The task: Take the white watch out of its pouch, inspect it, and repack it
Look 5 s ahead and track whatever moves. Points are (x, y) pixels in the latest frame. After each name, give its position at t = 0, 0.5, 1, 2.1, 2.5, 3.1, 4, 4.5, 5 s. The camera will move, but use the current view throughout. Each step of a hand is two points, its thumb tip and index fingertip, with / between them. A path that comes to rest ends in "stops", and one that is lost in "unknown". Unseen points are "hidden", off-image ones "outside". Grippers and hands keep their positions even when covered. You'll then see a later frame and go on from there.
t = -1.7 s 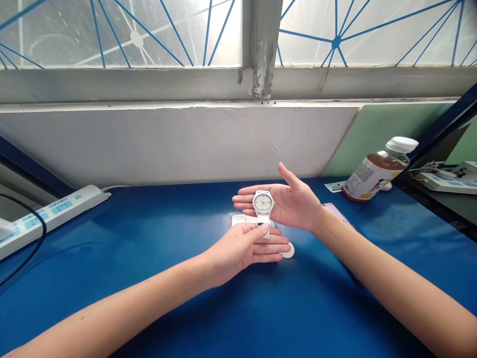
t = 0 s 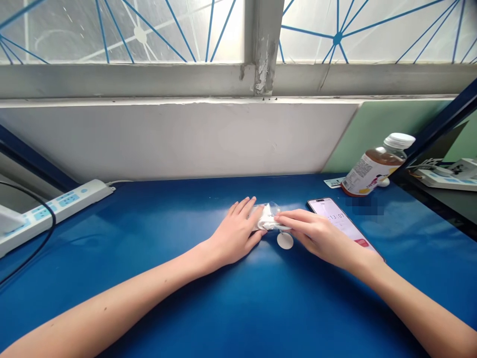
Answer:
right hand: (294, 229)/(271, 223) (303, 221)/(286, 217) (307, 221)/(283, 219) (289, 237)/(278, 213) (289, 236)/(279, 218) (280, 258)/(271, 227) (288, 233)/(277, 222) (283, 240)/(272, 224) (283, 238)/(271, 222)

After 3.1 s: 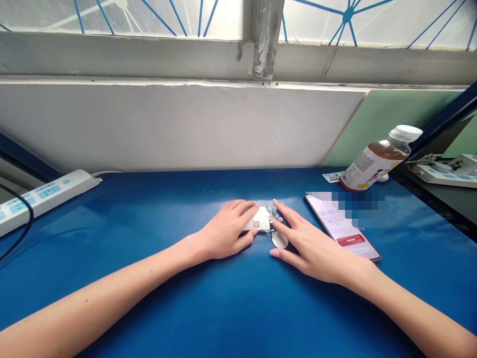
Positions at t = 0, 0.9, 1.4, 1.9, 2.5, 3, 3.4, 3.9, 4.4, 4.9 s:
right hand: (276, 254)/(267, 222) (285, 229)/(274, 217) (279, 237)/(269, 219) (279, 234)/(267, 218) (277, 237)/(269, 218) (279, 231)/(268, 219) (275, 239)/(265, 216) (275, 246)/(265, 214) (267, 239)/(264, 216) (277, 225)/(268, 221)

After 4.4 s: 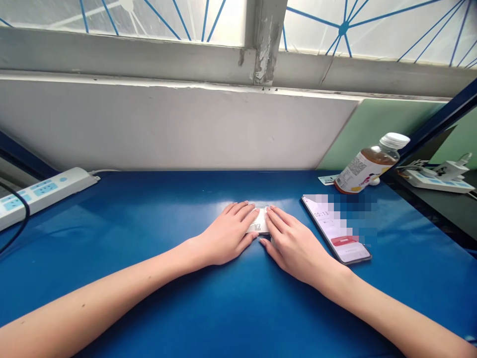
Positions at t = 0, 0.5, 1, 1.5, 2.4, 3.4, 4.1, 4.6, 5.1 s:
white wristwatch: (261, 219) (263, 218) (262, 219) (262, 218) (260, 222) (261, 204) (256, 214) (253, 216) (255, 220)
clear plastic pouch with round tag: (258, 222) (260, 222) (259, 222) (260, 221) (258, 225) (256, 210) (257, 223) (253, 226) (255, 228)
left hand: (257, 233)/(262, 213) (258, 234)/(261, 213) (258, 234)/(261, 213) (257, 234)/(261, 212) (259, 239)/(256, 218) (253, 221)/(235, 184) (259, 246)/(255, 205) (250, 250)/(254, 205) (250, 253)/(255, 207)
right hand: (265, 239)/(262, 216) (275, 225)/(266, 221) (274, 228)/(264, 220) (271, 236)/(263, 216) (288, 224)/(266, 211) (272, 196)/(266, 193) (263, 219)/(259, 200) (260, 249)/(257, 203) (265, 246)/(258, 203)

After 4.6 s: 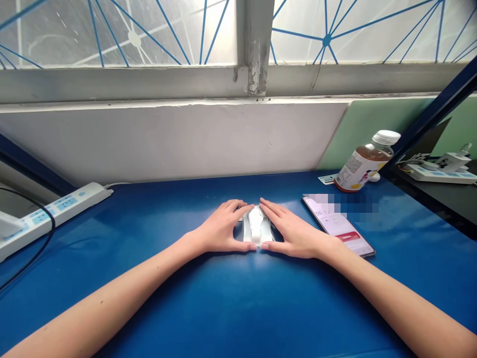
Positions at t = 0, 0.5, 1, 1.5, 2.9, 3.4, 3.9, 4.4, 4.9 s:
left hand: (254, 250)/(256, 207) (255, 253)/(257, 208) (255, 252)/(258, 209) (257, 251)/(257, 208) (255, 244)/(256, 206) (254, 242)/(257, 206) (254, 234)/(255, 208) stops
right hand: (263, 248)/(259, 205) (268, 245)/(259, 205) (269, 244)/(265, 204) (273, 247)/(264, 205) (273, 246)/(266, 205) (271, 247)/(266, 205) (271, 226)/(267, 207) (274, 227)/(268, 213) (272, 230)/(266, 211)

